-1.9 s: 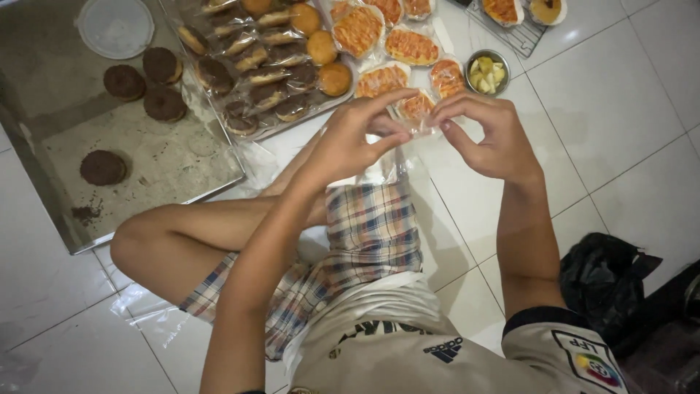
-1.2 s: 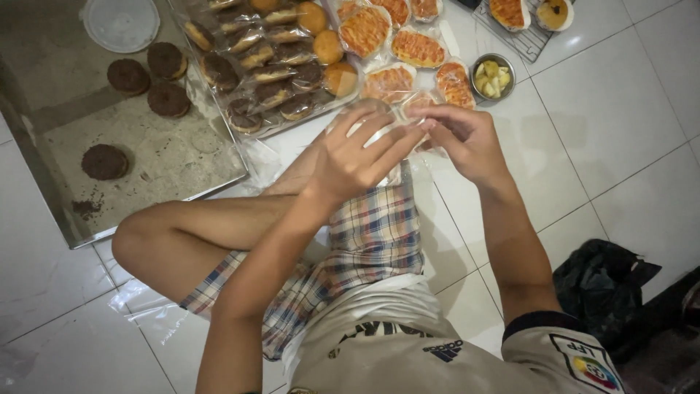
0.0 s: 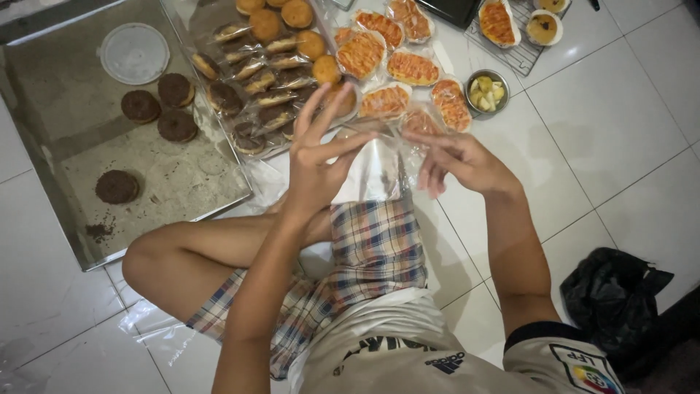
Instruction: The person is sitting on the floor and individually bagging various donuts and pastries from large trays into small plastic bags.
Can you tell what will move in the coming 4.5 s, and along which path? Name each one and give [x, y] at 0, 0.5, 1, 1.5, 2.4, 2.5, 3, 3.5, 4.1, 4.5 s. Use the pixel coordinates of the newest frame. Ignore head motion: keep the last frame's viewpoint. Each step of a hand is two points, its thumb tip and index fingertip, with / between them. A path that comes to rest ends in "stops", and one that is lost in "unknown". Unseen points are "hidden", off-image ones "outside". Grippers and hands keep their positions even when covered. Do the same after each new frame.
chocolate-topped donut: [117, 187] [117, 187] [117, 187] [117, 187] [117, 187] [117, 187] [117, 187] [117, 187] [103, 190] [102, 184]
small clear plastic bag: [392, 151] [420, 139] [412, 154] [413, 151] [317, 152] [294, 155] [125, 191] [80, 250] [69, 263] [70, 272]
left hand: [364, 135]/[376, 133] [362, 140]/[355, 105] [365, 143]/[359, 122] [373, 170]/[359, 125] [300, 175]/[299, 121] [284, 168]/[270, 121] [161, 202]/[87, 175] [116, 250]/[53, 251] [103, 257]/[46, 263] [107, 257]/[48, 262]
right hand: [433, 151]/[406, 136] [404, 155]/[398, 142] [379, 160]/[385, 147] [383, 160]/[394, 136] [293, 168]/[301, 143] [269, 174]/[274, 147] [203, 130]/[197, 125] [134, 176]/[141, 176] [120, 187]/[125, 183] [124, 182]/[119, 178]

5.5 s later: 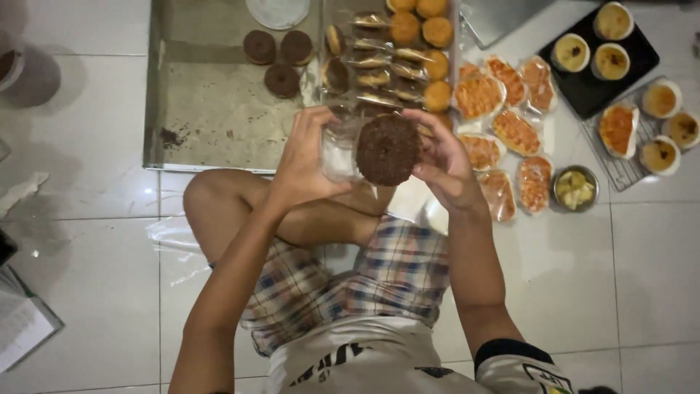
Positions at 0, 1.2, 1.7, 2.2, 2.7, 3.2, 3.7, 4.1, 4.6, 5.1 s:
chocolate-topped donut: [387, 150] [466, 220] [455, 199] [477, 203] [475, 207] [465, 204] [444, 236] [446, 235] [442, 228] [448, 237]
small clear plastic bag: [342, 150] [458, 217] [451, 196] [478, 195] [474, 207] [465, 205] [447, 229] [446, 228] [443, 220] [450, 232]
left hand: [354, 187]/[339, 121] [455, 193]/[458, 197] [443, 171]/[444, 176] [455, 165]/[457, 169] [483, 239]/[477, 181] [462, 224]/[463, 182] [436, 232]/[429, 206] [435, 213]/[437, 209] [420, 202]/[418, 200] [479, 208]/[476, 201]
right hand: [416, 169]/[409, 110] [491, 225]/[481, 188] [490, 206]/[490, 182] [511, 218]/[509, 216] [498, 177]/[502, 182] [494, 198]/[498, 182] [478, 222]/[472, 222] [468, 222]/[478, 210] [474, 218]/[471, 214] [476, 211]/[476, 204]

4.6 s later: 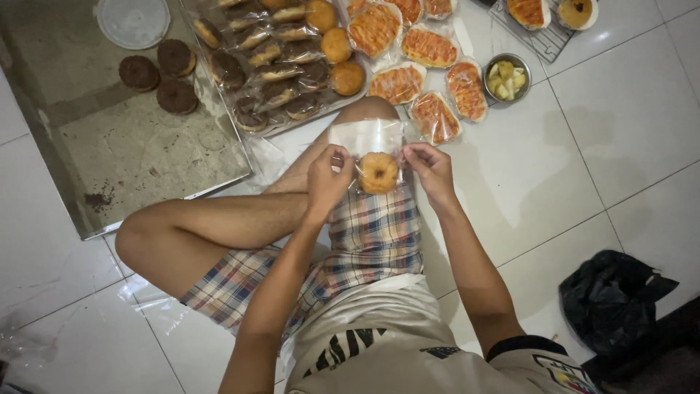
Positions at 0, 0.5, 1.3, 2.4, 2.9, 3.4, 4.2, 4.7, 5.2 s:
left hand: [349, 157]/[347, 156] [401, 138]/[396, 134] [404, 138]/[403, 135] [400, 140]/[399, 135] [396, 135]/[393, 128] [274, 120]/[270, 118] [365, 151]/[364, 148] [354, 153]/[355, 144] [350, 161]/[359, 156]

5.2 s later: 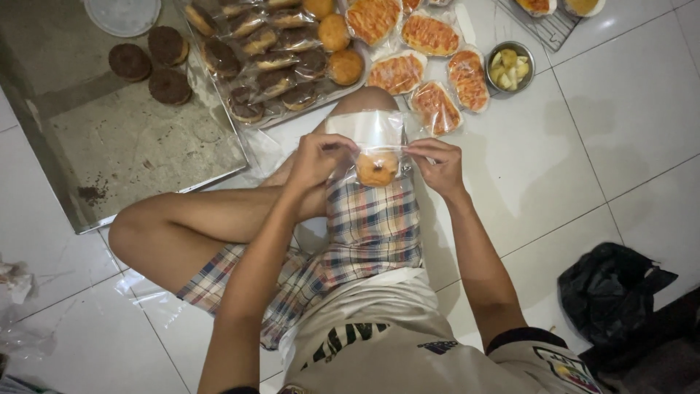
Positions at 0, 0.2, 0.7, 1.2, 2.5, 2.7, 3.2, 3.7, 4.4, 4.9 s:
chocolate-topped donut: [376, 166] [376, 167] [375, 167] [375, 164] [271, 101] [235, 22] outside outside hidden hidden
small clear plastic bag: [377, 164] [377, 165] [375, 166] [375, 164] [269, 100] [233, 19] outside outside hidden hidden
left hand: [350, 150]/[359, 145] [347, 151]/[358, 150] [347, 148]/[357, 147] [347, 157]/[355, 138] [264, 98]/[249, 80] [221, 85]/[214, 74] [226, 85]/[224, 82] [249, 102]/[246, 97] [377, 152]/[378, 128] [392, 159]/[391, 134]
right hand: [408, 150]/[404, 150] [411, 151]/[404, 155] [411, 156]/[402, 156] [401, 161]/[402, 151] [285, 115]/[282, 90] [242, 30]/[252, 13] outside [276, 18]/[268, 7] [443, 134]/[444, 122] [401, 144]/[405, 129]

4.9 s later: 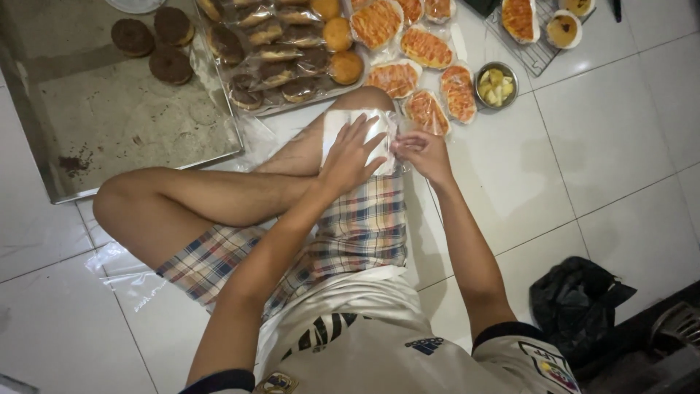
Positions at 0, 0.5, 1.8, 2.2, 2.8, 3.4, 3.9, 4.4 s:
small clear plastic bag: hidden [390, 144] [396, 145] [401, 145] [402, 145] [456, 127] [415, 128] [410, 144]
left hand: [385, 159]/[385, 136] [383, 159]/[385, 136] [381, 159]/[385, 133] [382, 159]/[385, 134] [381, 160]/[383, 135] [458, 207]/[460, 118] [410, 144]/[404, 97] [395, 138]/[406, 120]
right hand: [394, 147]/[398, 133] [403, 146]/[397, 135] [407, 144]/[408, 136] [424, 148]/[422, 137] [425, 142]/[424, 140] [479, 130]/[475, 122] [446, 134]/[472, 100] [430, 144]/[415, 130]

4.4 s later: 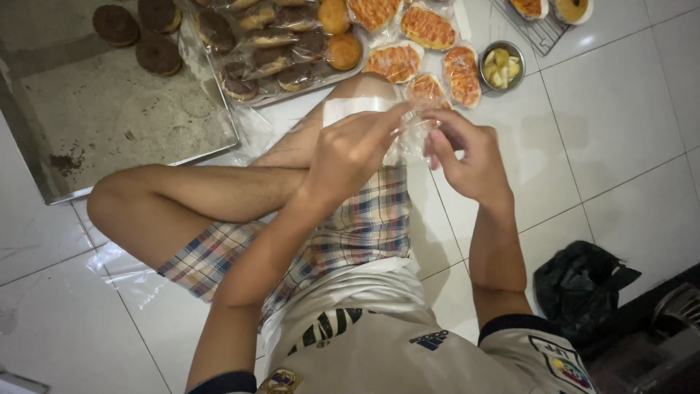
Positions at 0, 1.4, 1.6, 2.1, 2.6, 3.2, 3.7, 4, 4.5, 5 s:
chocolate-topped donut: [160, 55] [160, 55] [160, 55] [160, 55] [163, 56] [155, 71] [150, 74] [138, 63] [233, 6] [405, 90]
small clear plastic bag: [413, 131] [251, 117] [241, 114] [142, 96] [83, 69] [81, 76] [78, 78] [81, 78] [152, 85] [343, 116]
left hand: [397, 126]/[409, 106] [266, 137]/[201, 83] [249, 130]/[228, 77] [165, 103]/[115, 68] [116, 86]/[59, 52] [112, 87]/[60, 56] [110, 88]/[59, 59] [112, 91]/[62, 59] [190, 110]/[134, 48] [338, 156]/[331, 80]
right hand: [434, 131]/[418, 117] [286, 120]/[284, 109] [237, 137]/[234, 121] [165, 95]/[151, 84] [166, 33]/[173, 37] [167, 52]/[159, 52] [163, 65]/[154, 60] [153, 54]/[135, 43] [273, 34]/outside [417, 125]/[416, 64]

